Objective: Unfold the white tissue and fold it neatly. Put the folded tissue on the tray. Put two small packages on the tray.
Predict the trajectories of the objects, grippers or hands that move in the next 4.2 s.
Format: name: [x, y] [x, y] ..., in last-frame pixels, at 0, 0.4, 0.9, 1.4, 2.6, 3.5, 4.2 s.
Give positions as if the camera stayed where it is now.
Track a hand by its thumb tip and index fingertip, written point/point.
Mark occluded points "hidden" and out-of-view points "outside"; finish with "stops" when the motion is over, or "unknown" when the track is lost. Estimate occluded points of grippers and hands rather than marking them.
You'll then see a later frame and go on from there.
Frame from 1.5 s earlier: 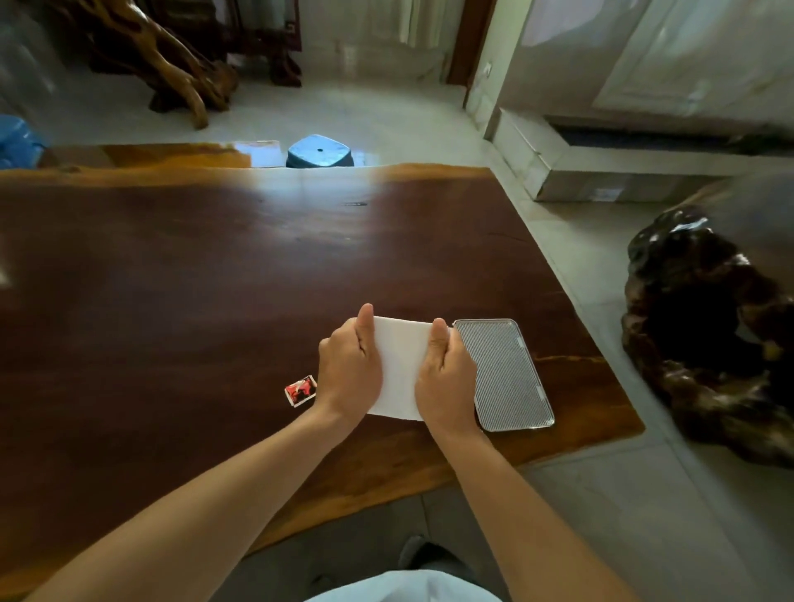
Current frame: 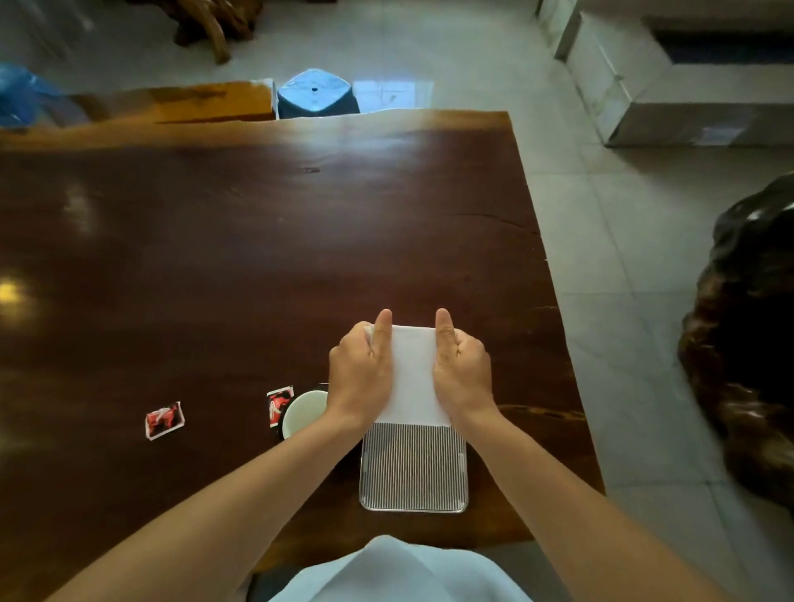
white tissue: [412, 375] [409, 396] [414, 379] stops
left hand: [384, 311]/[384, 349] [376, 351]/[385, 378] [392, 374]/[393, 362] [405, 383]/[403, 341] [388, 388]/[401, 353] [166, 424]/[162, 418] [173, 435]/[162, 412]
right hand: [441, 310]/[433, 360] [424, 348]/[437, 381] [434, 383]/[434, 369] [423, 390]/[420, 350] [448, 400]/[440, 363] [275, 391]/[278, 388] [278, 409]/[269, 388]

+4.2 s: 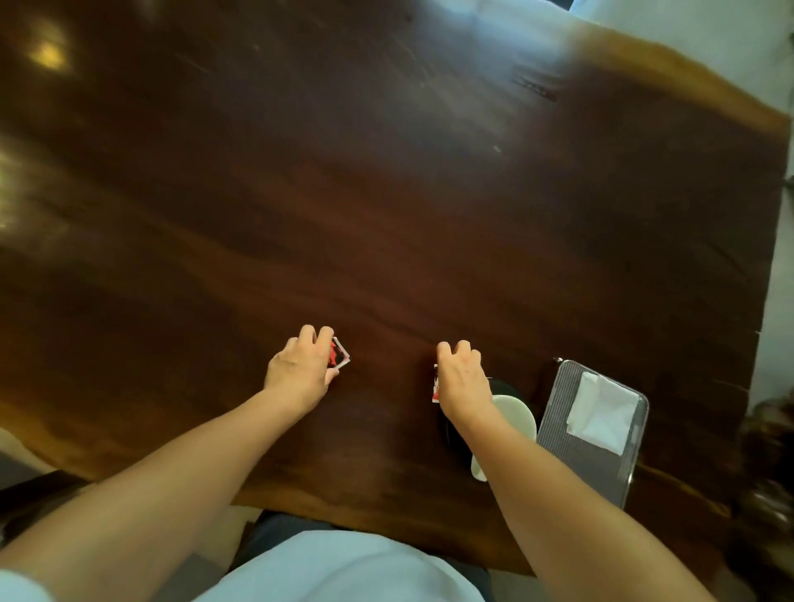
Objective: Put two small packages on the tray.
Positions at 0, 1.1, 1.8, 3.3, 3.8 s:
small red and black packet: [335, 354] [508, 488] [659, 564] [564, 474] [564, 471]
small red and black packet: [438, 384] [515, 471] [666, 548] [583, 480] [588, 484]
left hand: [336, 369]/[326, 337] [533, 476]/[534, 477] [686, 550]/[679, 567] [549, 482]/[565, 462] [548, 480]/[564, 461]
right hand: [448, 386]/[444, 358] [509, 472]/[518, 458] [676, 556]/[674, 545] [585, 498]/[589, 462] [588, 503]/[594, 472]

